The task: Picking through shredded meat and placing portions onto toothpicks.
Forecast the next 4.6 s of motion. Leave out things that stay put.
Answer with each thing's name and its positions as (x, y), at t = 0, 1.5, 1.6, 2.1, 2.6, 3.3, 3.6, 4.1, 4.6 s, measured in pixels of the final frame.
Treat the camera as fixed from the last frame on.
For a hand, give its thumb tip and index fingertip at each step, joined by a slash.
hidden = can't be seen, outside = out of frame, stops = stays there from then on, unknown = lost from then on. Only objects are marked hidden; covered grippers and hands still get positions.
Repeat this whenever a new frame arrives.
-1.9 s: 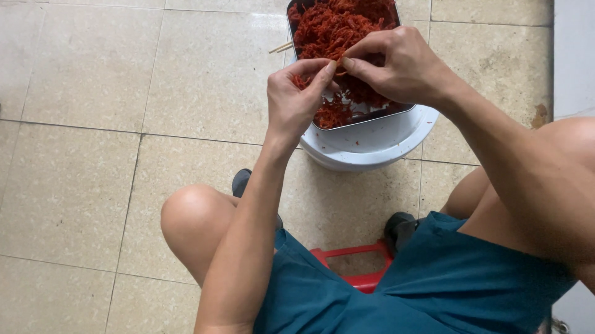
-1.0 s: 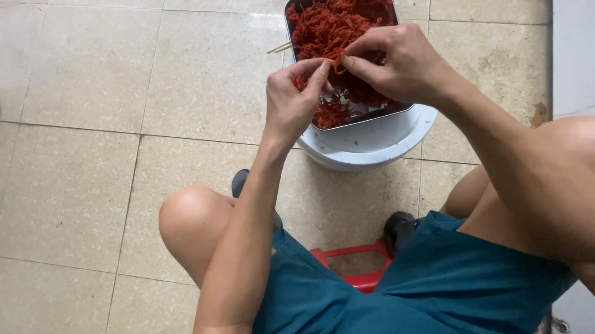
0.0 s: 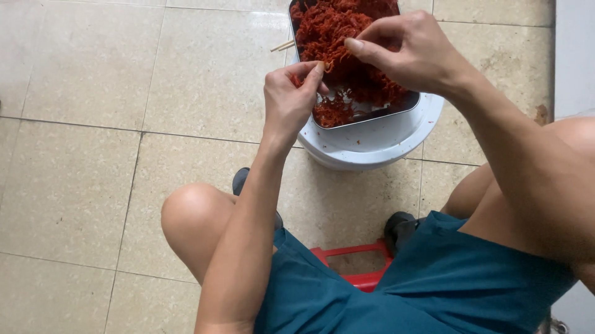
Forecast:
left hand: (322, 68)/(325, 65) (333, 75)/(336, 69) (335, 75)/(336, 71) (334, 74)/(337, 71) (329, 62)/(330, 57) (332, 67)/(334, 56) (332, 68)/(333, 58) (328, 66)/(330, 57) (329, 74)/(331, 62)
right hand: (351, 48)/(355, 44) (348, 71)/(342, 64) (349, 71)/(343, 64) (346, 70)/(342, 61) (345, 68)/(341, 56) (344, 65)/(340, 57) (343, 66)/(340, 60) (343, 57)/(338, 48) (344, 65)/(340, 60)

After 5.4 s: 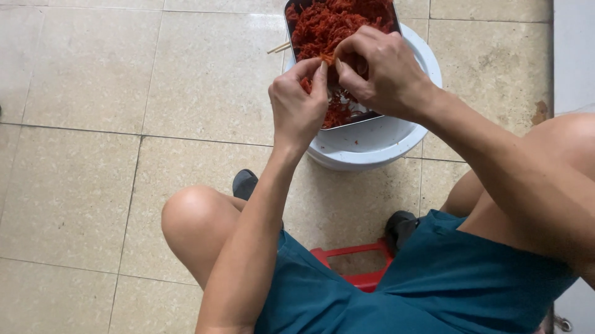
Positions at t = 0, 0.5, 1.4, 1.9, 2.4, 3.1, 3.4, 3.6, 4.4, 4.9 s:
small clump of red shredded meat: (328, 59) (327, 94) (324, 76) (334, 65) (328, 66) (332, 68) (332, 67) (332, 66) (332, 68) (327, 63)
left hand: (323, 72)/(323, 60) (321, 97)/(323, 97) (333, 83)/(334, 52) (334, 76)/(336, 67) (316, 72)/(322, 67) (328, 73)/(331, 67) (329, 72)/(331, 70) (330, 72)/(333, 69) (330, 74)/(327, 65) (324, 69)/(320, 62)
right hand: (342, 63)/(343, 59) (350, 88)/(347, 81) (341, 72)/(338, 65) (344, 62)/(338, 56) (350, 62)/(346, 55) (344, 67)/(341, 61) (342, 71)/(340, 65) (343, 70)/(340, 64) (343, 69)/(340, 68) (338, 62)/(336, 63)

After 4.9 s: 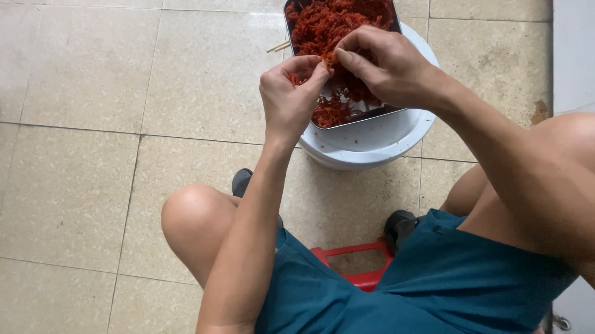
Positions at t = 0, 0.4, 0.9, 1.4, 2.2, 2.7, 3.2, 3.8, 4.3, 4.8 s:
small clump of red shredded meat: (329, 60) (326, 65) (327, 64) (333, 61) (327, 59) (319, 74) (315, 92) (306, 100) (324, 91) (329, 68)
left hand: (326, 67)/(321, 59) (319, 65)/(316, 57) (320, 64)/(321, 55) (324, 64)/(328, 58) (317, 66)/(319, 52) (329, 80)/(327, 57) (309, 84)/(322, 66) (299, 67)/(321, 60) (310, 55)/(342, 63) (318, 56)/(331, 73)
right hand: (340, 60)/(338, 61) (356, 46)/(351, 49) (336, 65)/(338, 65) (344, 54)/(343, 63) (343, 66)/(346, 57) (346, 42)/(342, 42) (343, 81)/(349, 72) (351, 80)/(339, 66) (333, 83)/(326, 78) (350, 63)/(347, 57)

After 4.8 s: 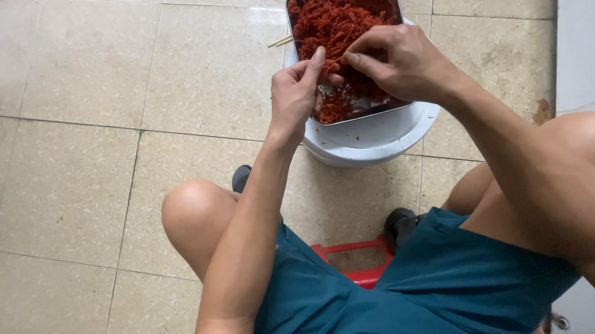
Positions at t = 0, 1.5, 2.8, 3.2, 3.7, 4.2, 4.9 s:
small clump of red shredded meat: (331, 67) (319, 73) (310, 195) (292, 226) (323, 118) (337, 67) (334, 71)
left hand: (320, 55)/(333, 72) (312, 67)/(326, 70) (305, 188)/(315, 197) (286, 218)/(293, 228) (314, 111)/(322, 120) (324, 55)/(337, 61) (326, 63)/(330, 44)
right hand: (352, 63)/(349, 57) (330, 126)/(326, 117) (308, 197)/(310, 190) (290, 218)/(292, 216) (336, 105)/(337, 102) (355, 78)/(351, 77) (354, 80)/(351, 69)

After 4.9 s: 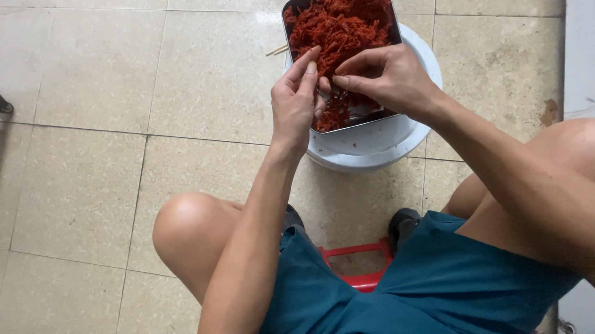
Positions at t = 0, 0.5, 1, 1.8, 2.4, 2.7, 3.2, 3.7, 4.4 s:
small clump of red shredded meat: (321, 74) (327, 62) (332, 64) (332, 64) (334, 68) (326, 63) (329, 63) (333, 62) (330, 87)
left hand: (312, 67)/(316, 47) (323, 69)/(328, 47) (320, 61)/(342, 66) (324, 68)/(332, 64) (331, 71)/(339, 67) (318, 66)/(321, 61) (322, 67)/(324, 59) (333, 72)/(332, 61) (326, 89)/(331, 87)
right hand: (340, 83)/(338, 73) (340, 56)/(337, 62) (349, 41)/(348, 46) (354, 39)/(350, 40) (336, 63)/(338, 60) (337, 53)/(341, 57) (340, 60)/(339, 66) (339, 67)/(337, 65) (355, 51)/(351, 53)

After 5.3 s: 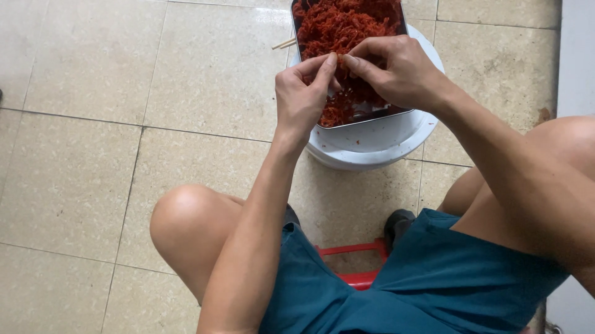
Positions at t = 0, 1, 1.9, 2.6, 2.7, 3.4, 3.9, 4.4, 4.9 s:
small clump of red shredded meat: (339, 60) (344, 68) (344, 53) (335, 54) (334, 58) (335, 85) (320, 96) (333, 74) (339, 60)
left hand: (335, 60)/(339, 59) (340, 74)/(342, 68) (343, 60)/(339, 64) (333, 59)/(340, 71) (328, 57)/(336, 71) (333, 84)/(331, 93) (301, 50)/(333, 65) (325, 55)/(341, 62) (332, 54)/(345, 70)
right hand: (348, 63)/(348, 64) (353, 70)/(349, 64) (354, 60)/(347, 50) (346, 59)/(335, 57) (345, 59)/(335, 56) (352, 82)/(355, 73) (353, 88)/(351, 77) (346, 70)/(348, 65) (361, 49)/(362, 46)

